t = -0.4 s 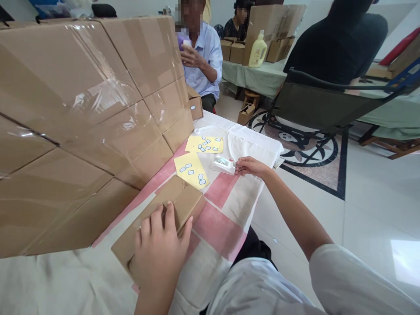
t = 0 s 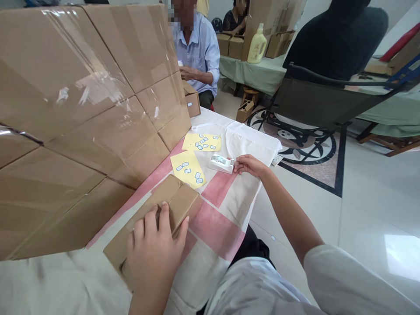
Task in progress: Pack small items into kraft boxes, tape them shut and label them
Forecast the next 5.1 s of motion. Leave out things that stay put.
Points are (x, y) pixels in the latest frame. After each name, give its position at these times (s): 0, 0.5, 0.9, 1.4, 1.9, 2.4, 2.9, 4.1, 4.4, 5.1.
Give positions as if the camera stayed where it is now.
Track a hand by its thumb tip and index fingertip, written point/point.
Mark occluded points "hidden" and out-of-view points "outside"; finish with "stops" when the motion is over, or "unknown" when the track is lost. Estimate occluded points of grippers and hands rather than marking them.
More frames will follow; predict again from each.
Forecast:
small kraft box: (153, 229) (153, 229) (153, 229) (153, 229) (153, 229) (153, 229) (153, 229) (153, 229) (160, 216) (168, 228)
strip of clear tape: hidden hidden hidden hidden hidden hidden hidden hidden (216, 184) (151, 208)
left hand: (183, 218)/(165, 205) (184, 219)/(165, 205) (185, 218)/(166, 204) (185, 218)/(165, 205) (184, 218)/(164, 207) (184, 217)/(164, 206) (183, 217)/(164, 206) (181, 220)/(165, 204) (164, 231)/(160, 211) (172, 236)/(163, 213)
right hand: (234, 160)/(237, 166) (229, 160)/(236, 162) (230, 164)/(238, 162) (229, 166)/(237, 163) (231, 162)/(236, 166) (229, 163)/(235, 166) (229, 165)/(235, 167) (227, 168)/(233, 171) (217, 176)/(224, 183) (157, 208)/(168, 206)

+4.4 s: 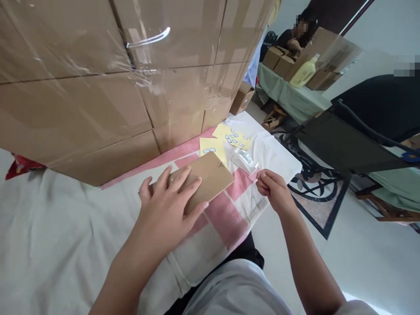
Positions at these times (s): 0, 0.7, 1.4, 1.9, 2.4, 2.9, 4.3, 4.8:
small kraft box: (194, 186) (200, 201) (197, 201) (198, 201) (197, 201) (197, 203) (188, 198) (188, 206)
strip of clear tape: (257, 179) (202, 175) (197, 179) (202, 178) (202, 177) (207, 181) stops
left hand: (203, 200)/(200, 182) (208, 208)/(202, 184) (209, 209)/(201, 184) (207, 209)/(201, 184) (207, 208)/(200, 185) (207, 210)/(200, 184) (175, 231)/(191, 198) (216, 234)/(221, 220)
right hand: (259, 171)/(260, 180) (202, 177)/(212, 180) (197, 176)/(208, 174) (205, 172)/(211, 175) (201, 174)/(213, 175) (235, 165)/(227, 161) (229, 173)/(221, 168) (224, 171)/(226, 159)

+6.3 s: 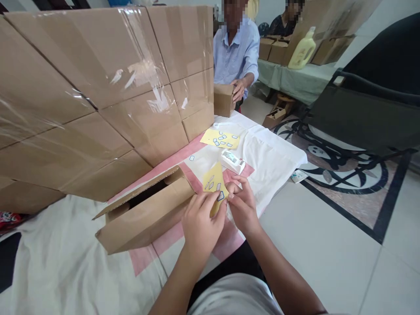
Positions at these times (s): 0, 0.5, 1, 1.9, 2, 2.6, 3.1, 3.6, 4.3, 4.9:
yellow sheet with a few labels: (215, 185) (216, 183) (213, 178) (210, 196) (208, 198) (203, 210) (224, 180) (216, 185) (198, 157) (200, 156)
blue-edged white label: hidden hidden hidden (211, 208) (209, 210) (197, 218) (178, 238) (161, 256) (174, 244) (174, 242)
left hand: (221, 201)/(221, 194) (218, 202)/(224, 198) (215, 204)/(222, 202) (208, 212)/(214, 216) (204, 215)/(211, 219) (187, 218)/(194, 226) (154, 256)/(159, 262) (154, 258)/(158, 263) (168, 245)/(172, 254) (169, 243)/(173, 252)
right hand: (228, 194)/(231, 180) (227, 194)/(228, 181) (222, 197)/(221, 182) (222, 205)/(218, 191) (220, 206)/(217, 192) (214, 209)/(213, 194) (240, 180)/(238, 176) (228, 192)/(226, 181) (188, 162)/(189, 153) (185, 157)/(187, 147)

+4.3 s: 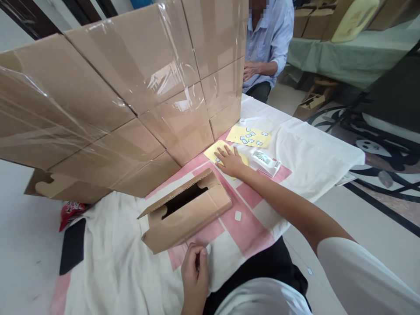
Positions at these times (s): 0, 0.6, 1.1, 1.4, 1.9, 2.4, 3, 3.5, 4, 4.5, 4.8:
right hand: (216, 163)/(215, 153) (212, 158)/(213, 147) (212, 157)/(214, 145) (216, 151)/(217, 142) (213, 152)/(216, 141) (216, 151)/(216, 143) (217, 147)/(216, 148) (216, 148)/(216, 145) (215, 150)/(216, 146) (214, 150)/(214, 144) (212, 150)/(213, 144)

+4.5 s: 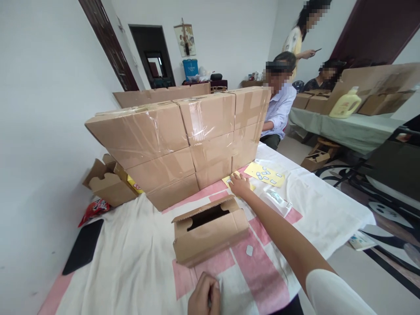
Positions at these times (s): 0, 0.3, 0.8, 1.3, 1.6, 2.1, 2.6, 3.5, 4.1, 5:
small kraft box: (210, 230) (210, 230) (210, 230) (210, 230) (210, 230) (210, 230) (210, 230) (222, 219) (223, 221) (220, 223)
blue-edged white label: hidden hidden hidden hidden hidden hidden (221, 282) (215, 225) (215, 221) (227, 227)
left hand: (215, 283)/(217, 296) (215, 282)/(217, 296) (215, 283)/(217, 296) (213, 282)/(216, 296) (214, 281)/(216, 295) (212, 282)/(214, 296) (216, 278)/(217, 293) (209, 223)/(209, 219) (210, 224)/(215, 218) (222, 228)/(229, 230)
right hand: (230, 182)/(230, 176) (228, 181)/(230, 176) (224, 184)/(224, 180) (229, 181)/(231, 176) (230, 181)/(233, 175) (231, 180)/(233, 175) (232, 189)/(227, 185) (243, 210)/(233, 205) (242, 209)/(233, 205) (237, 208)/(234, 207)

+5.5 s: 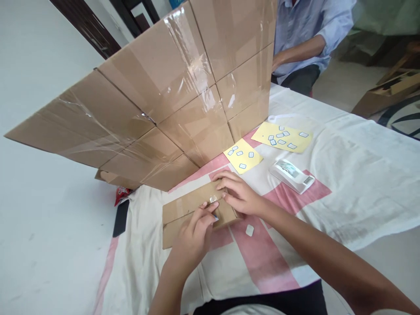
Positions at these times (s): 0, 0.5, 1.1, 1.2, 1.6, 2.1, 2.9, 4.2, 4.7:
blue-edged white label: (216, 218) (219, 218) (217, 220) (217, 220) (216, 219) (214, 218) (220, 227) (225, 231) (225, 237)
left hand: (208, 221)/(215, 222) (210, 223)/(218, 223) (207, 225)/(217, 227) (207, 224)/(217, 227) (209, 224)/(218, 226) (208, 218)/(213, 218) (212, 222)/(217, 202) (221, 224)/(220, 201) (221, 232)/(218, 207)
right hand: (224, 194)/(217, 193) (223, 196)/(214, 182) stops

